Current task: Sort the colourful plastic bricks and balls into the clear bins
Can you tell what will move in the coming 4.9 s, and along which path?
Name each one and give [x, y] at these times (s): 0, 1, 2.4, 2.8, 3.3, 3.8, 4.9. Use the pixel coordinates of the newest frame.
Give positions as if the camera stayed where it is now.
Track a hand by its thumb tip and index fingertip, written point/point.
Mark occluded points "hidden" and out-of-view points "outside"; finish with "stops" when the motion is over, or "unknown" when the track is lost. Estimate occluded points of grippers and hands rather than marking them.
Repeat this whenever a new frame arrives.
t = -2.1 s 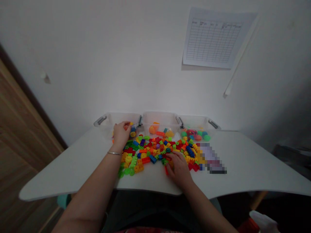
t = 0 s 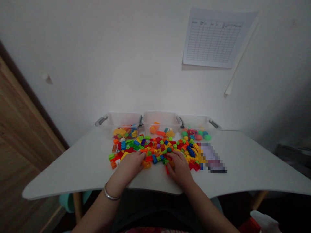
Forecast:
left hand: [139, 163]/[143, 161] [139, 140]/[136, 140] [136, 137]/[140, 132] [142, 163]/[146, 159] [142, 161]/[144, 160] [142, 160]/[142, 161] [164, 164]/[162, 162]
right hand: [169, 163]/[166, 155] [169, 163]/[166, 155] [169, 163]/[166, 155] [169, 163]/[166, 156] [169, 163]/[166, 155] [169, 163]/[166, 156] [166, 166]/[162, 161]

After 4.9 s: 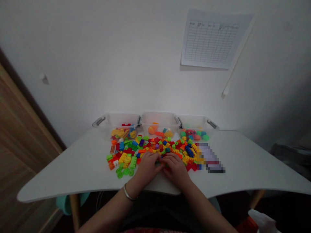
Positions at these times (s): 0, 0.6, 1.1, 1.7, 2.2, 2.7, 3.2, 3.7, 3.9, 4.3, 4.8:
small yellow brick: hidden [164, 163] [177, 134] [175, 122] hidden hidden hidden hidden hidden hidden hidden
square orange brick: hidden hidden [177, 156] [177, 156] [177, 156] [177, 156] [177, 156] [177, 156] [178, 154] [182, 149] [186, 128]
left hand: [162, 165]/[160, 162] [153, 165]/[155, 156] [149, 163]/[148, 153] [149, 163]/[149, 155] [150, 163]/[150, 157] stops
right hand: [164, 167]/[160, 161] [166, 165]/[163, 160] [177, 136]/[178, 131] [175, 123]/[175, 121] [175, 125]/[175, 123] [181, 154]/[179, 150] [182, 157]/[179, 154] [182, 158]/[180, 157] [183, 157]/[181, 157] [185, 154]/[184, 153] [189, 131]/[188, 132]

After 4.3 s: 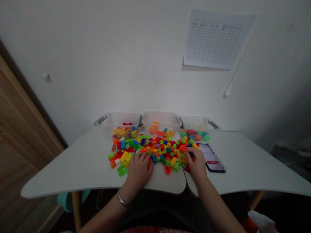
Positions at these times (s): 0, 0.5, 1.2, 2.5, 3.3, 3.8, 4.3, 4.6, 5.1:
square orange brick: [183, 148] [188, 128] [175, 121] [172, 133] stops
small lime green brick: hidden hidden hidden hidden hidden [175, 147] [175, 147] [175, 147] [182, 128]
right hand: [187, 153]/[186, 152] [191, 130]/[189, 131] [176, 124]/[175, 124] [179, 150]/[174, 146] [178, 148]/[174, 144] [178, 149]/[176, 148] [177, 149]/[175, 147] [178, 150]/[176, 148] [183, 130]/[183, 127]

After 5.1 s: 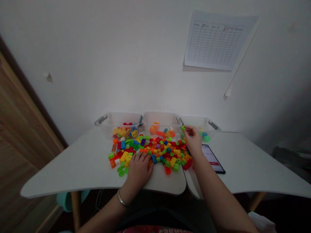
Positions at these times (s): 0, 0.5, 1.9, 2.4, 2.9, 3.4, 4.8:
small lime green brick: [183, 128] [175, 125] hidden hidden hidden hidden hidden
red brick: [173, 144] [173, 144] [173, 144] [174, 144] [175, 143] [180, 123] [170, 132]
right hand: [184, 130]/[184, 128] [179, 123]/[177, 123] [176, 146]/[174, 141] [178, 146]/[175, 143] [179, 145]/[177, 146] [183, 127]/[181, 126] [175, 145]/[174, 144]

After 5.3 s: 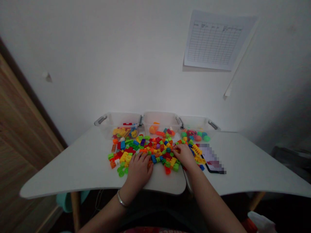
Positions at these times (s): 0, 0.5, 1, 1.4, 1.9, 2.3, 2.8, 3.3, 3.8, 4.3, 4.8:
small orange brick: [173, 148] [175, 147] [179, 129] [175, 122] hidden hidden hidden hidden hidden hidden hidden
small yellow brick: hidden hidden hidden hidden hidden hidden [170, 143] [170, 144] [173, 144] [178, 132] [173, 123]
right hand: [173, 150]/[173, 151] [176, 149]/[174, 149] [181, 131]/[179, 130] [177, 124]/[175, 123] [175, 126]/[174, 125] [178, 129]/[176, 125] [171, 143]/[171, 141] [171, 147]/[170, 146] [173, 145]/[173, 146] [179, 134]/[177, 133] [172, 129]/[172, 123]

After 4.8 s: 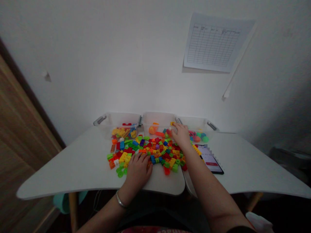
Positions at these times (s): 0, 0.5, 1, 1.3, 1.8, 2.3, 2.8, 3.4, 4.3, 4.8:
small blue brick: [165, 144] [165, 144] [165, 144] [165, 144] [165, 144] [165, 144] [166, 143] [168, 135] [169, 131] [169, 131]
right hand: [172, 129]/[172, 124] [172, 130]/[172, 124] [177, 132]/[175, 129] [169, 143]/[168, 142] [167, 145]/[167, 142] [169, 145]/[169, 146] [166, 145]/[166, 144] [169, 137]/[168, 137] [171, 130]/[172, 124] [187, 145]/[187, 140]

